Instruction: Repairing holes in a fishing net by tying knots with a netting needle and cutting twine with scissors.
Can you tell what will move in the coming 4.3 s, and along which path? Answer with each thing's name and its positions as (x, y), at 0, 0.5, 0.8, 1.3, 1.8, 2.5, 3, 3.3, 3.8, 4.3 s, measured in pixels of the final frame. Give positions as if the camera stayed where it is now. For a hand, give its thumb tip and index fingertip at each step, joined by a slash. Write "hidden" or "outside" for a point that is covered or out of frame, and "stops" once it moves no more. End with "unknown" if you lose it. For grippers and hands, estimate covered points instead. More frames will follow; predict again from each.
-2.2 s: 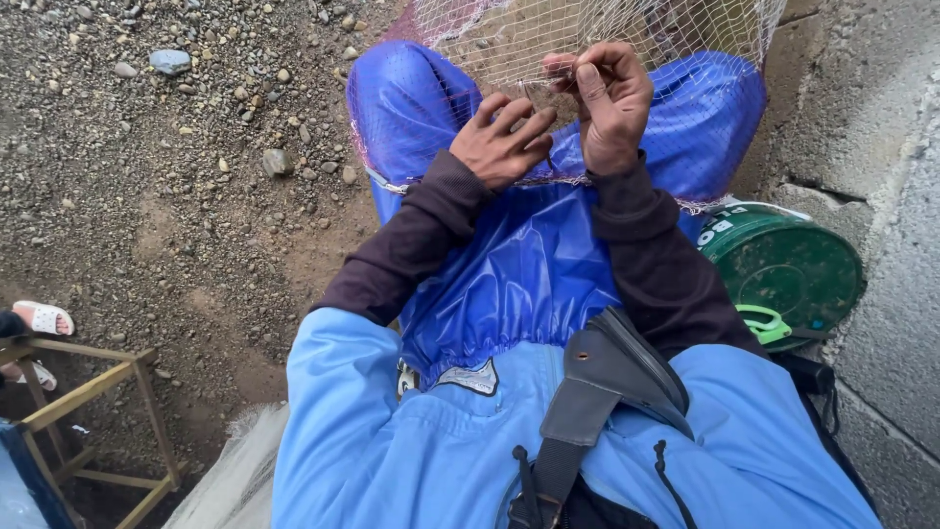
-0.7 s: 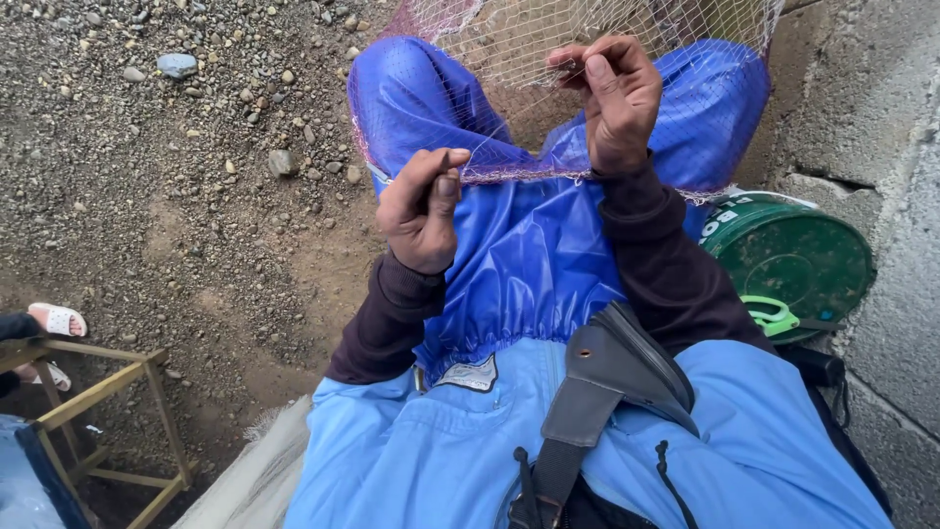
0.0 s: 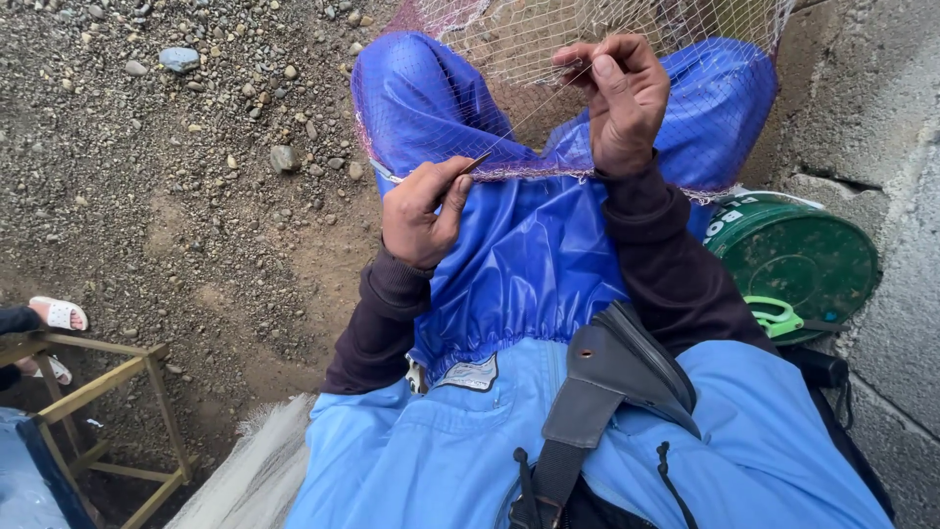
wooden netting needle: (470, 168) (454, 148) (473, 124) (493, 49) (518, 83) (598, 138) (517, 138) (572, 247) (688, 242) (715, 229)
left hand: (468, 179)/(471, 165) (454, 160)/(454, 142) (461, 137)/(470, 111) (533, 36)/(505, 34) (537, 79)/(516, 64) (621, 153)/(638, 156) (537, 158)/(497, 103) (575, 247)/(604, 215) (691, 237)/(720, 193) (706, 220)/(741, 178)
right hand: (598, 62)/(602, 55) (586, 73)/(597, 64) (571, 82)/(582, 74) (578, 76)/(589, 65) (583, 72)/(591, 61) (601, 76)/(601, 67) (599, 62)/(602, 52) (599, 61)/(604, 50) (593, 75)/(602, 61) (562, 91)/(586, 48)

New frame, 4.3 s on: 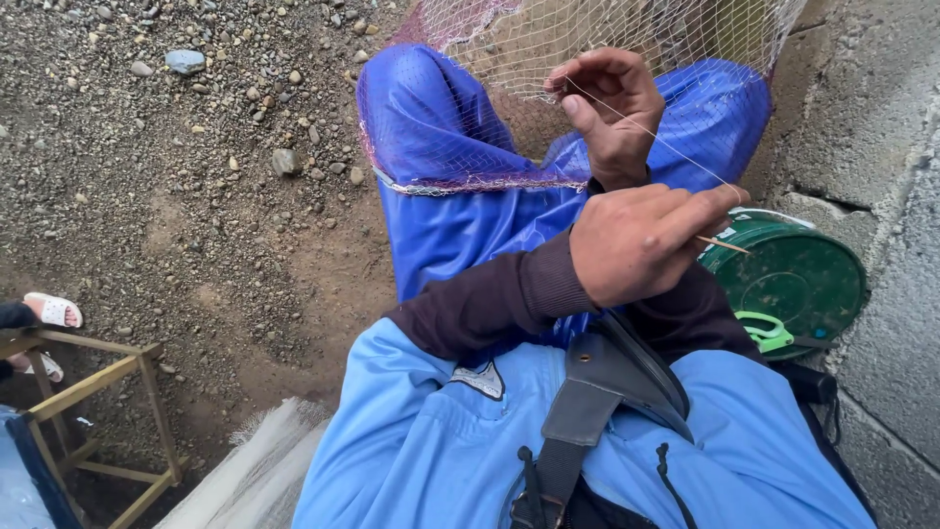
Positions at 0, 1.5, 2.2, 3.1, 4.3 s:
wooden netting needle: (711, 241) (548, 143) (469, 116) (436, 224) (520, 76)
left hand: (702, 232)/(737, 192) (564, 92)/(564, 75) (503, 120)/(538, 108) (483, 233)/(493, 208) (533, 71)/(537, 62)
right hand: (566, 104)/(591, 65) (583, 94)/(578, 72) (573, 92)/(576, 84) (570, 95)/(574, 86) (579, 88)/(584, 81)

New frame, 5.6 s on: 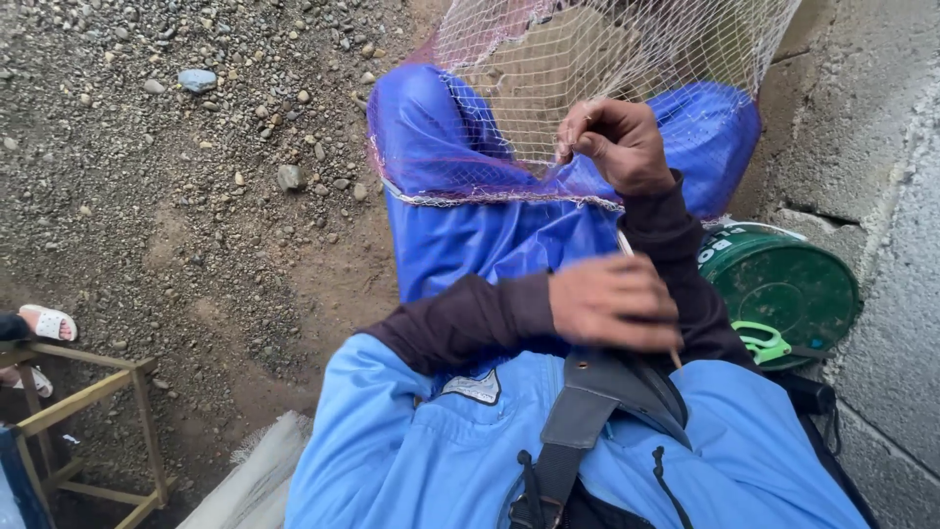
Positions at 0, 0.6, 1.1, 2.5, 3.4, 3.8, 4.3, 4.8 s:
wooden netting needle: (648, 295) (514, 190) (474, 102) (686, 300) (651, 318) (646, 321) (644, 303) (651, 309)
left hand: (654, 323)/(675, 324) (555, 196)/(568, 185) (535, 117)/(535, 99) (671, 281)/(697, 232) (644, 312)/(667, 288) (649, 316)/(681, 280) (666, 294)/(702, 251) (673, 307)/(713, 263)
right hand: (576, 146)/(574, 140) (573, 117)/(576, 112) (563, 118)/(566, 112) (561, 123)/(569, 120) (564, 132)/(571, 126) (550, 130)/(561, 127) (543, 130)/(551, 130) (543, 128)/(550, 129)

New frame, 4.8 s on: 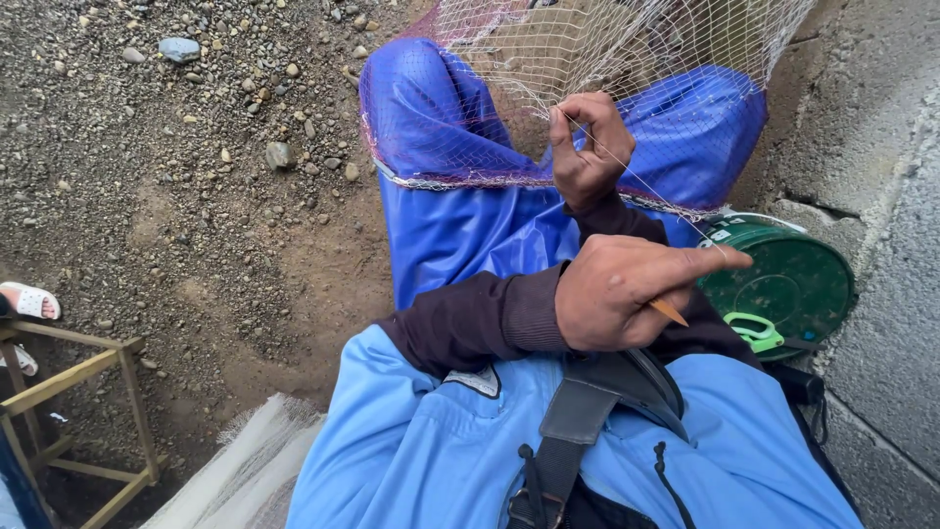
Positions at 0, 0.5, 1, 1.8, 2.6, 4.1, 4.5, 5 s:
wooden netting needle: (662, 307) (558, 258) (546, 120) (556, 106) (550, 119) (558, 281) (573, 312) (552, 323)
left hand: (684, 304)/(732, 262) (570, 237)/(581, 198) (544, 113)/(545, 75) (555, 86)/(548, 76) (573, 133)/(579, 108) (562, 254)/(585, 216) (584, 268)/(605, 237) (600, 279)/(624, 240)
right hand: (553, 112)/(561, 112) (593, 117)/(591, 103) (603, 111)/(598, 99) (600, 107)/(590, 100) (605, 113)/(596, 105) (573, 117)/(589, 89) (570, 109)/(581, 99) (551, 122)/(567, 116)

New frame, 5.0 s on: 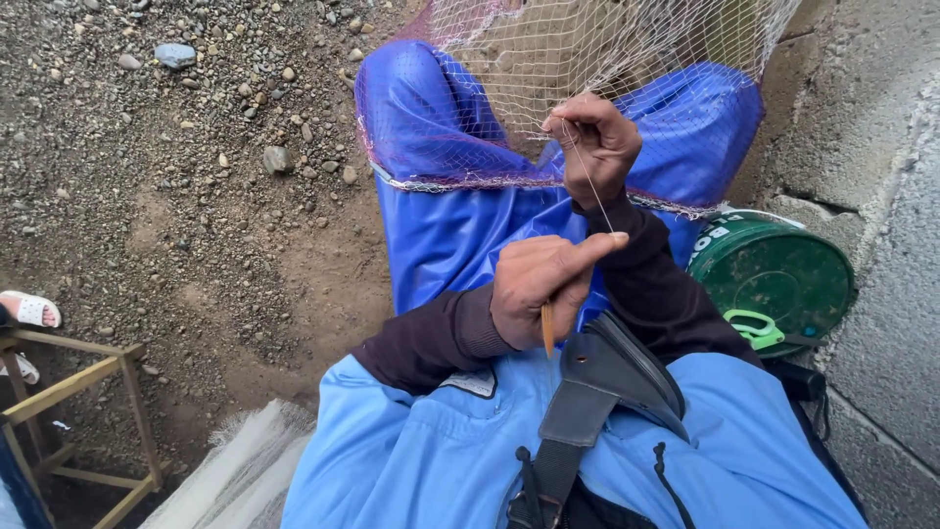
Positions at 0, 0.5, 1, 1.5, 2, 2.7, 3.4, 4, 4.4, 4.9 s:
wooden netting needle: (548, 323) (533, 317) (521, 249) (471, 215) (403, 74) (489, 116) hidden hidden hidden hidden
white and purple fishing net: (570, 81) (573, 82) (579, 82) (585, 79) (580, 74) (576, 79) (601, 75) (612, 73) (611, 73) (622, 69)
left hand: (595, 279)/(618, 240) (580, 276)/(605, 243) (501, 246)/(526, 212) (463, 215)/(483, 171) (408, 94)/(416, 61) (514, 97)/(516, 64) (564, 47)/(555, 58) (572, 45)/(564, 67) (577, 49)/(571, 70) (551, 60)/(542, 60)
right hand: (546, 123)/(562, 117) (548, 121)/(562, 115) (567, 108)/(587, 85) (549, 114)/(576, 94) (577, 99)/(581, 91) (581, 98)/(586, 89) (573, 101)/(578, 87) (563, 106)/(570, 102) (568, 111)/(565, 106) (558, 106)/(576, 59)

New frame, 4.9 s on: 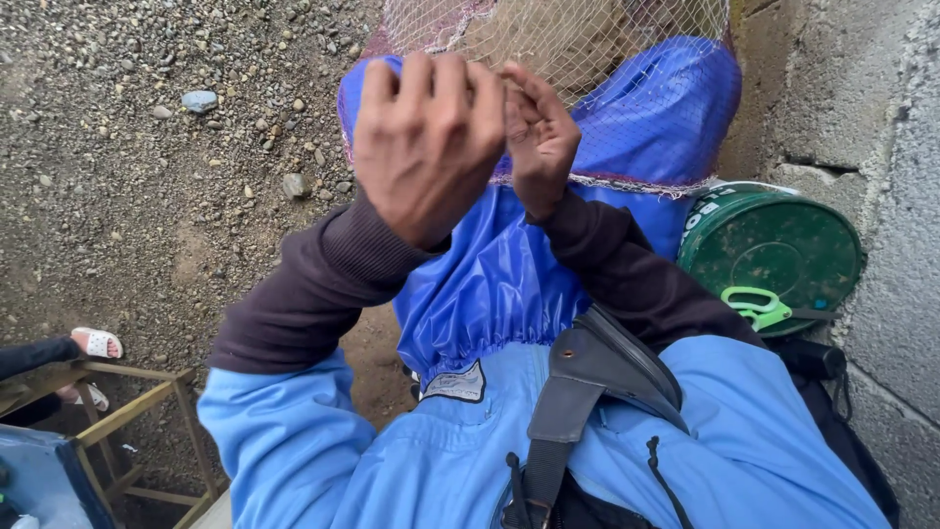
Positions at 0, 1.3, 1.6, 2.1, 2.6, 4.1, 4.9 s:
wooden netting needle: hidden (452, 50) (534, 118) hidden hidden (492, 98) (500, 82)
white and purple fishing net: (558, 71) (539, 68) (517, 72) (507, 79) (503, 84) (522, 81) (521, 73)
left hand: (464, 78)/(454, 79) (510, 72)/(530, 54) (582, 161)/(599, 161) (521, 198)/(476, 152) (524, 200)/(532, 160) (469, 113)/(478, 78) (473, 99)/(481, 68)
right hand: (504, 115)/(512, 68) (506, 111)/(514, 74) (511, 105)/(522, 70) (523, 92)/(527, 56) (533, 90)/(532, 69) (529, 77)/(533, 65) (527, 82)/(531, 71)

